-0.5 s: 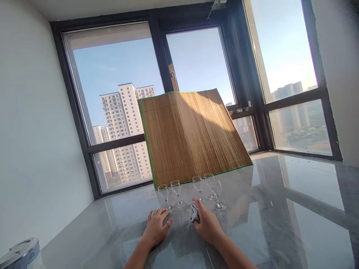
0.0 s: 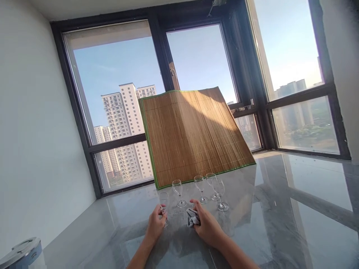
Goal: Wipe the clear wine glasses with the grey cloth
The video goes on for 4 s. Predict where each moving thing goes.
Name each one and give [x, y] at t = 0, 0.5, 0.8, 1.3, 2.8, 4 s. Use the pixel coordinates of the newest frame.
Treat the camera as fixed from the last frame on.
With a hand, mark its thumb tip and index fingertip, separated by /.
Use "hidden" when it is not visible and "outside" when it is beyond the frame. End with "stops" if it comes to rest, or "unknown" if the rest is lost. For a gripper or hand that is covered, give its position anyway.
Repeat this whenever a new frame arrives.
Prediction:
grey cloth: [192, 217] [191, 211] [192, 216] [191, 212] [200, 209] [196, 212]
clear wine glass: [164, 205] [178, 215] [180, 215] [182, 208] [198, 199] [206, 195]
left hand: [167, 212]/[167, 206] [170, 216]/[178, 217] [170, 216]/[177, 209] [182, 214]/[181, 205] [179, 220]/[181, 212] [184, 221]/[182, 210]
right hand: [198, 226]/[189, 204] [198, 220]/[188, 201] [195, 224]/[189, 204] [188, 219]/[190, 200] [202, 209]/[206, 195] [203, 218]/[197, 208]

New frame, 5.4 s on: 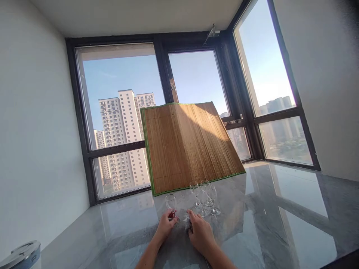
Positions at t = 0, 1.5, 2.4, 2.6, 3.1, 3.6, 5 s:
grey cloth: [188, 223] [194, 212] [203, 215] [204, 214] [230, 212] [227, 215] [229, 219]
clear wine glass: [172, 205] [180, 210] [203, 206] [204, 206] [205, 209] stops
left hand: [179, 215]/[177, 212] [174, 214]/[177, 213] [186, 217]/[189, 219] [186, 219]/[188, 221] [190, 221]/[190, 226] [190, 222]/[191, 228] [212, 214]/[208, 213]
right hand: [194, 229]/[187, 212] [194, 214]/[195, 204] [206, 218]/[207, 207] [207, 218]/[211, 205] [232, 218]/[231, 202] [236, 215]/[228, 197] [239, 223]/[227, 204]

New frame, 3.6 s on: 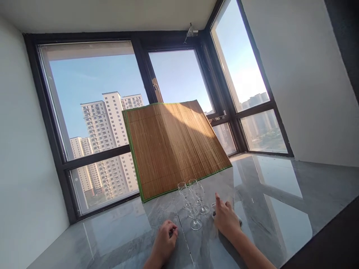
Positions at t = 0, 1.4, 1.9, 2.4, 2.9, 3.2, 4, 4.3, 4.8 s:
clear wine glass: [201, 198] [201, 198] [201, 198] [201, 198] [201, 198] [201, 198] [201, 198] [201, 198] [196, 209]
clear wine glass: [188, 201] [188, 201] [188, 201] [188, 201] [189, 202] [181, 212] [151, 226] stops
clear wine glass: [193, 211] [193, 210] [149, 212] stops
left hand: [178, 228]/[180, 234] [200, 215]/[196, 215] [158, 215]/[155, 217] [181, 224]/[176, 217] [198, 210]/[194, 208] [187, 221]/[186, 219] [158, 242]/[155, 246] [197, 216]/[192, 208] [202, 215]/[199, 217]
right hand: [223, 212]/[215, 195] [226, 221]/[214, 202] [225, 219]/[214, 201] [224, 218]/[216, 202] stops

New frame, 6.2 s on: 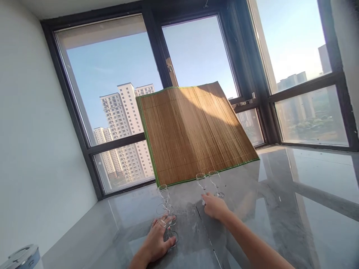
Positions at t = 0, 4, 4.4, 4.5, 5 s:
grey cloth: [204, 202] [222, 208] [223, 208] [222, 208] [222, 203]
clear wine glass: [169, 226] [182, 199] stops
clear wine glass: [202, 186] [179, 193] stops
clear wine glass: [215, 184] [200, 201] [197, 201] [197, 201] [204, 202]
left hand: [175, 240]/[175, 218] [204, 216]/[205, 223] [203, 214]/[203, 220] [203, 214]/[203, 213] [196, 219]/[202, 214]
right hand: [210, 206]/[203, 200] [229, 219]/[220, 187] [229, 218]/[218, 184] [231, 217]/[216, 186] [230, 211]/[225, 187]

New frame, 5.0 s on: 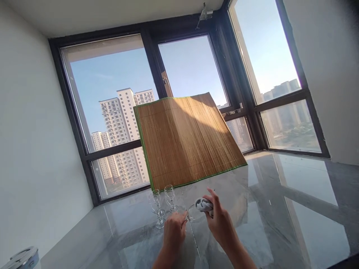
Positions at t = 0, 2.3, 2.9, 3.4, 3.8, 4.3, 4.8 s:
grey cloth: [204, 205] hidden hidden [201, 216] [199, 213] [187, 218] [195, 215]
clear wine glass: [171, 203] [171, 203] [172, 205] [173, 206] [172, 205] [181, 206] [191, 208]
clear wine glass: [194, 205] [187, 210] [190, 204] [200, 195] [200, 192] stops
left hand: [183, 221]/[189, 217] [191, 224]/[192, 221] unknown

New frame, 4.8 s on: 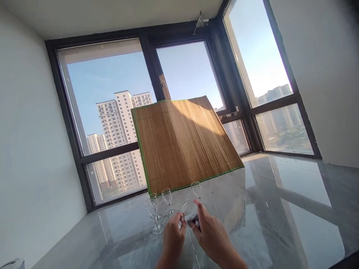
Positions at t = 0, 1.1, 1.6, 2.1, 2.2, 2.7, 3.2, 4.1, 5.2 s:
grey cloth: [192, 218] [195, 222] [195, 227] [203, 220] [204, 215] [201, 208] [201, 217] [194, 222] [201, 221]
clear wine glass: [188, 211] [191, 219] [186, 216] [207, 206] [207, 202] [205, 195] stops
clear wine glass: [155, 217] [155, 217] [155, 217] [155, 217] [155, 217] [152, 212] [179, 209] [187, 220] [195, 207]
left hand: [184, 220]/[186, 217] [189, 220]/[189, 225] [192, 223]/[194, 219] [165, 216]/[166, 211] [154, 215]/[148, 208] [158, 217]/[152, 215] [177, 217]/[176, 210] [183, 219]/[188, 211] [184, 213]/[187, 210]
right hand: [195, 222]/[192, 201] [198, 224]/[197, 208] [195, 230]/[194, 212] [207, 224]/[204, 208] [210, 220]/[208, 205] [205, 210]/[208, 198] [205, 223]/[202, 203] [202, 228]/[194, 206] [205, 228]/[202, 210]

